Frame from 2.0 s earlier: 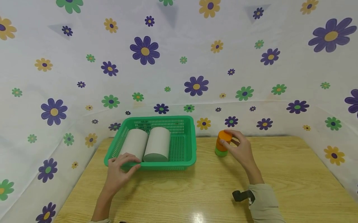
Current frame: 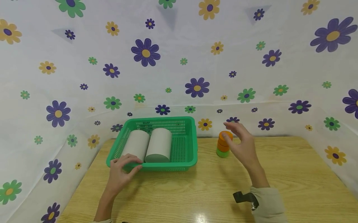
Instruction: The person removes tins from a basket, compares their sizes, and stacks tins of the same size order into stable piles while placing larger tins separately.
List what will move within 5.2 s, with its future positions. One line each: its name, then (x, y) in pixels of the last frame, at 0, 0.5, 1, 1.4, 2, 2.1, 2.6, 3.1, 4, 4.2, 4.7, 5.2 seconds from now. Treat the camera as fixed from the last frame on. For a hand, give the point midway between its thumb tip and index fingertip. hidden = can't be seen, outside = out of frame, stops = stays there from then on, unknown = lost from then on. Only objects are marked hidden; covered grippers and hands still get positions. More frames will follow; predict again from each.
right hand: (223, 129) (211, 134) (200, 139) (190, 142) (172, 140) (170, 139) (164, 135) (159, 134) (160, 134) (160, 134) (161, 133) (164, 127)

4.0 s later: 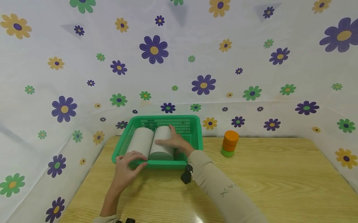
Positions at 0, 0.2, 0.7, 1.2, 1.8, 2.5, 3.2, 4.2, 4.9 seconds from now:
large white tin: (163, 143) (163, 143) (165, 143) (168, 137) (177, 132) (194, 138) (219, 137) (254, 130) (269, 126)
right hand: (165, 132) (165, 132) (167, 131) (171, 124) (180, 120) (200, 126) (228, 128) (264, 124) (278, 123)

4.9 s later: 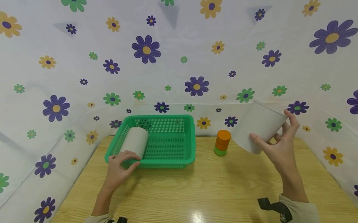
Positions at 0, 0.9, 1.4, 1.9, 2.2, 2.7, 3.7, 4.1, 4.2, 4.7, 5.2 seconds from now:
large white tin: (258, 127) (261, 130) (258, 133) (254, 138) (251, 141) (250, 141) stops
right hand: (267, 123) (266, 126) (260, 129) (254, 133) (251, 135) (249, 138) (250, 137) (253, 132) (249, 131) (229, 133) (206, 144)

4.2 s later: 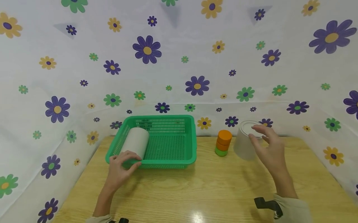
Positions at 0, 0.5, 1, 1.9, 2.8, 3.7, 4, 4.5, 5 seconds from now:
right hand: (250, 131) (230, 132) (207, 143) (160, 138) (143, 134) (138, 134) (140, 134) (142, 134) (143, 133)

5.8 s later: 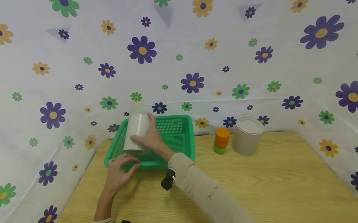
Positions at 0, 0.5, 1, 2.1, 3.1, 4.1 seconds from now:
large white tin: (138, 133) (147, 128) (168, 137) (219, 154) (254, 162) (263, 166)
right hand: (143, 123) (154, 119) (177, 127) (227, 149) (258, 158) (265, 166)

